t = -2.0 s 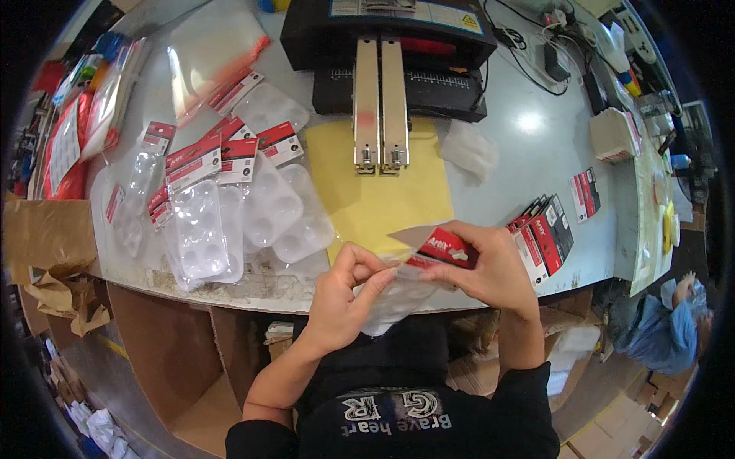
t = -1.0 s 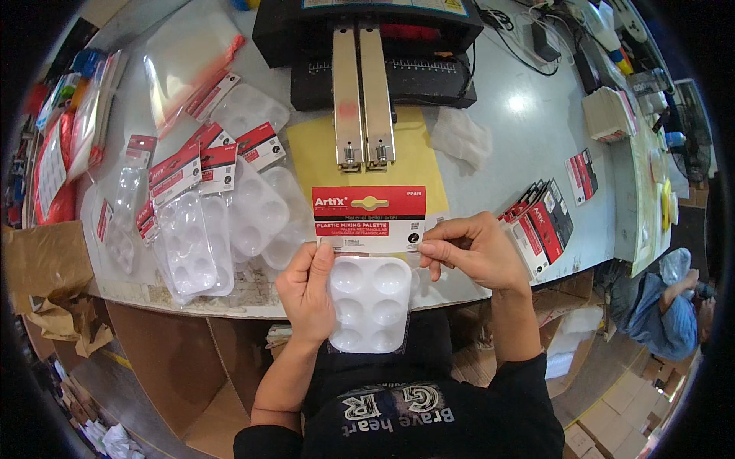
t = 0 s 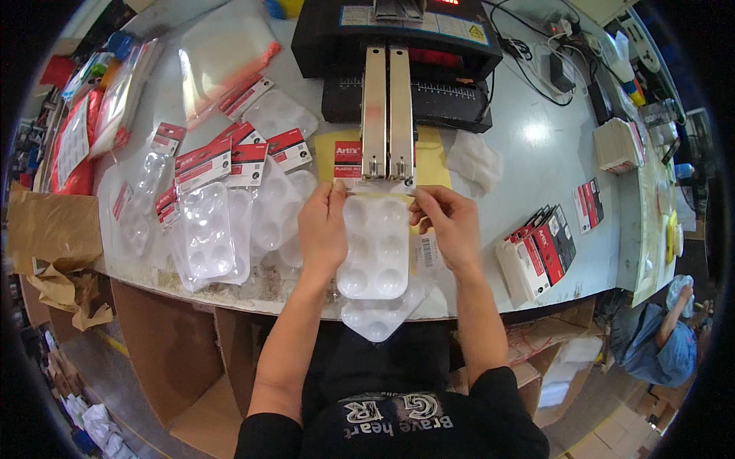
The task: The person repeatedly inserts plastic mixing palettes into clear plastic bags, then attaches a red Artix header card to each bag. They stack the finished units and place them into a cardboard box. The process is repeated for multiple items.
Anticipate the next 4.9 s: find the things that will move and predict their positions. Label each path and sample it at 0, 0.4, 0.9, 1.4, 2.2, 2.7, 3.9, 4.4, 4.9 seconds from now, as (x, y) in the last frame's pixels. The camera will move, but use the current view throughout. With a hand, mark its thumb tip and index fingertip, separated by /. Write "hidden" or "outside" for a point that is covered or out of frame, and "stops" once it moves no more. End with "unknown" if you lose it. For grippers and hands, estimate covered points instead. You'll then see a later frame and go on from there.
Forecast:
bagged white mixing palette: (373, 247) (209, 222) (220, 224) (220, 224) (220, 224) (220, 224) hidden hidden hidden
red Artix header card: (367, 164) (199, 174) (194, 170) (194, 170) (194, 170) (194, 170) hidden hidden hidden
bagged white mixing palette: (381, 312) (381, 312) (401, 313) (385, 309) (383, 305) (376, 298) (217, 215) (222, 259) (255, 247)
red Artix header card: hidden (556, 230) (567, 236) (436, 260) (397, 234) (380, 221) (215, 147) (237, 158) (241, 159)
stack of packaged mixing palettes: (241, 207) (241, 207) (241, 207) (241, 207) (241, 207) (241, 207) (239, 198) (247, 216) (268, 218)
left hand: (339, 192)/(340, 207) (312, 231)/(288, 210) (388, 269)/(382, 263) (382, 274)/(388, 267) (351, 252)/(357, 250) (342, 240)/(346, 246) (225, 191)/(197, 186) (248, 236)/(219, 192) (262, 240)/(227, 199)
right hand: (423, 197)/(415, 201) (523, 262)/(565, 226) (551, 239)/(571, 216) (427, 264)/(436, 238) (437, 267)/(434, 271) (421, 248)/(422, 256) (289, 156)/(328, 156) (245, 240)/(303, 185) (282, 212)/(314, 173)

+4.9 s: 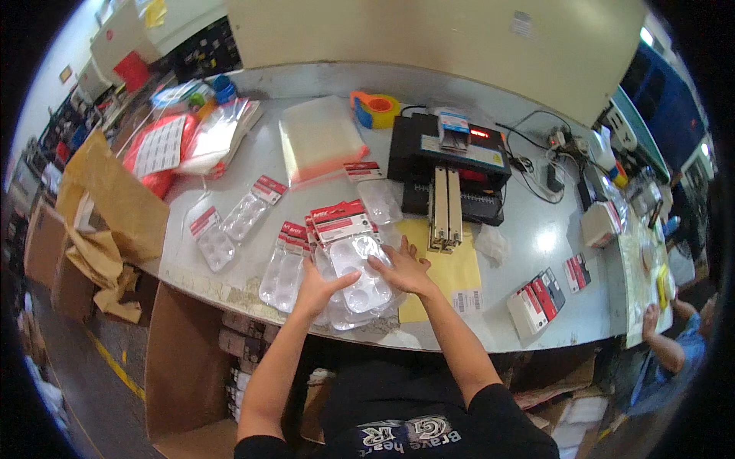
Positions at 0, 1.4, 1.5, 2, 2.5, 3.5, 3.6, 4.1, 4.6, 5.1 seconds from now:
stack of packaged mixing palettes: (354, 266) (353, 302) (357, 303) (356, 301) (372, 295) (351, 308) (353, 307) (353, 324) (405, 343) (430, 361)
left hand: (356, 275)/(320, 248) (358, 340)/(330, 297) (360, 334)/(337, 297) (355, 326)/(334, 298) (359, 322)/(326, 297) (354, 365)/(329, 316) (353, 366)/(327, 318) unknown
right hand: (365, 264)/(383, 246) (393, 287)/(396, 276) (396, 285)/(400, 276) (422, 276)/(425, 274) (416, 273)/(420, 275) (368, 377)/(387, 305) (368, 372)/(388, 307) (377, 380)/(405, 320) (415, 403)/(415, 348) (442, 421)/(436, 381)

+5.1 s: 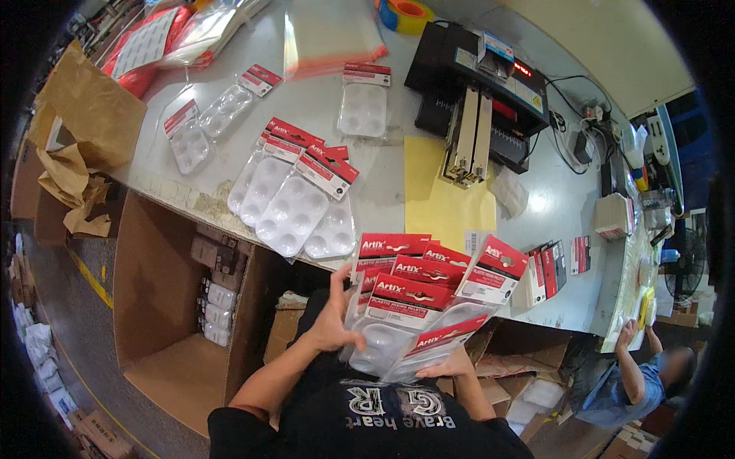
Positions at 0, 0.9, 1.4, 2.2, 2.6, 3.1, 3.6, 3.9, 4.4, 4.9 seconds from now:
stack of packaged mixing palettes: (416, 310) (396, 314) (394, 307) (365, 282) (386, 285) (377, 288) (375, 293) (393, 302) (431, 275) (418, 225)
left hand: (368, 348)/(354, 268) (339, 336)/(361, 307) (378, 356)/(363, 309) (342, 328)/(324, 288) (354, 323)/(332, 287) (351, 328)/(329, 290) (360, 341)/(358, 291) (370, 350)/(361, 275) (408, 356)/(369, 237) (386, 268)/(372, 176)
right hand: (414, 379)/(415, 330) (404, 362)/(421, 327) (400, 359)/(419, 320) (420, 324)/(435, 300) (439, 286)/(439, 271) (422, 301)/(433, 275) (403, 314)/(414, 275) (444, 322)/(416, 280) (416, 357)/(411, 306) (404, 255)/(407, 225)

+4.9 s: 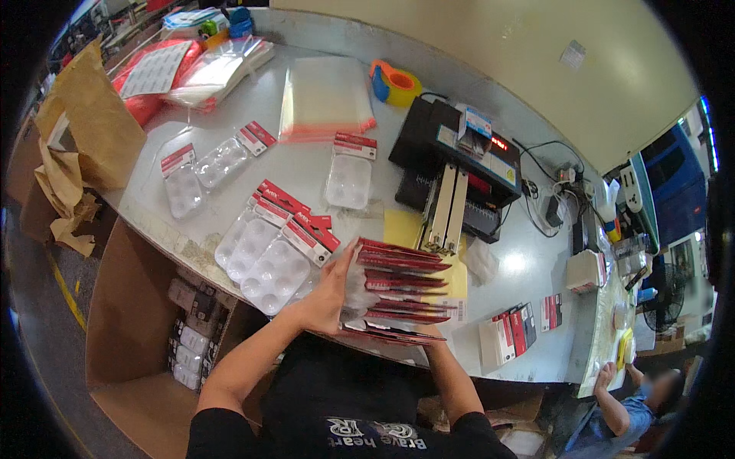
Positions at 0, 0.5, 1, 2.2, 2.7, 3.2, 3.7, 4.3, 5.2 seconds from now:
stack of packaged mixing palettes: (393, 293) (410, 294) (417, 312) (337, 283) (406, 309) (315, 336) (312, 341) (316, 340) (324, 332)
left hand: (361, 331)/(353, 247) (381, 354)/(373, 260) (388, 347)/(375, 271) (337, 341)/(322, 276) (379, 355)/(370, 282) unknown
right hand: (379, 319)/(382, 291) (393, 325)/(396, 299) (389, 343)/(388, 316) (339, 347)/(360, 280) (378, 364)/(397, 299) (364, 356)/(372, 335) (361, 362)/(359, 351) (351, 378)/(354, 361) (341, 387)/(348, 368)

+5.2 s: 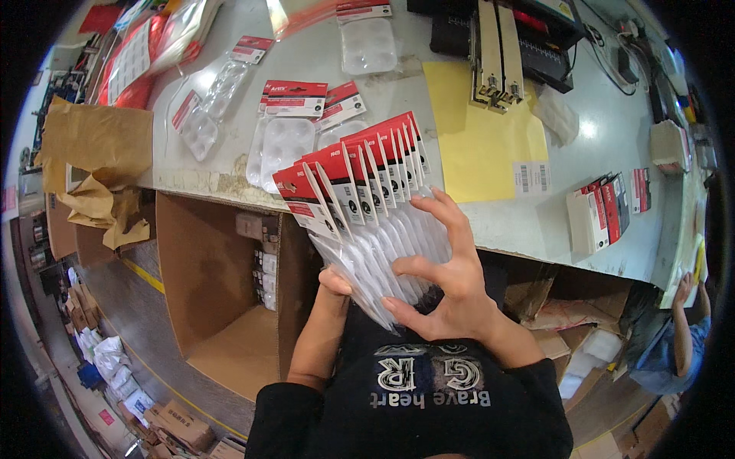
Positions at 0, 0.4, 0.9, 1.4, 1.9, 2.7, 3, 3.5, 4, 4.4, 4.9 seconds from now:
stack of packaged mixing palettes: (367, 229) (369, 228) (306, 223) (272, 238) (278, 249) (269, 278) (268, 276) (274, 280) (273, 265) (259, 246) (264, 245)
right hand: (399, 298)/(402, 273) (399, 295)/(400, 265) (338, 340)/(338, 303) (330, 331)/(322, 305) (331, 333)/(330, 276) (317, 340)/(314, 298) (317, 341)/(317, 299) (316, 347)/(326, 283) (330, 335)/(339, 258) (318, 353)/(294, 324) (328, 354)/(311, 325)

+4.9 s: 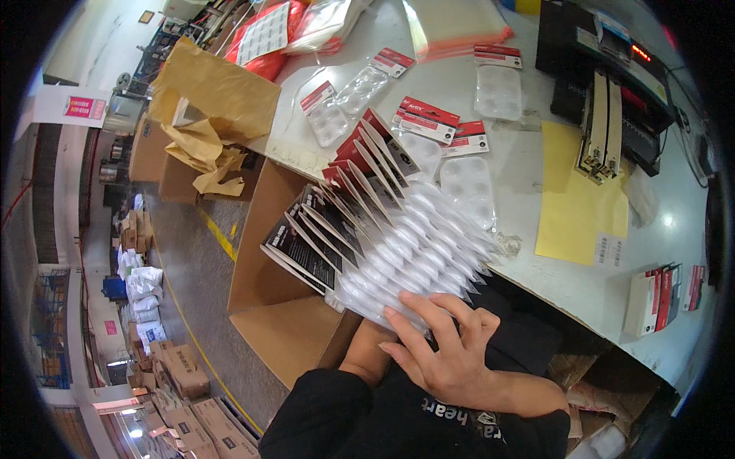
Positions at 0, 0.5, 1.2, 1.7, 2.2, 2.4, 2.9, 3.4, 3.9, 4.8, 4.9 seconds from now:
stack of packaged mixing palettes: (381, 235) (384, 243) (375, 263) (383, 284) (370, 258) (349, 255) (356, 260) (357, 255) (350, 256) (356, 258) (355, 258)
packaged white palette with red header: (498, 85) (498, 85) (498, 85) (498, 85) (498, 85) (498, 85) (498, 85) (499, 84) (321, 62) stops
packaged white palette with red header: (467, 179) (467, 179) (467, 179) (467, 179) (467, 179) (467, 179) (446, 165) (368, 112) stops
packaged white palette with red header: (420, 142) (420, 142) (420, 142) (420, 142) (420, 142) (420, 142) (400, 146) (325, 116) stops
left hand: (374, 230)/(393, 199) (370, 234)/(390, 204) (376, 239)/(400, 210) (375, 240)/(403, 212) (359, 239)/(376, 212) (352, 242)/(366, 221) (352, 243)/(365, 227) (358, 246)/(372, 229) (357, 257)/(373, 239) (364, 266)/(383, 245) (364, 265)/(382, 245)
right hand: (397, 348)/(399, 315) (394, 345)/(419, 290) (402, 341)/(420, 296) (408, 342)/(443, 279) (409, 307)/(429, 256) (394, 301)/(401, 252) (455, 185)/(486, 160) (504, 106)/(532, 95) (394, 130)/(384, 115) (335, 204)/(335, 165) (362, 183)/(365, 142)

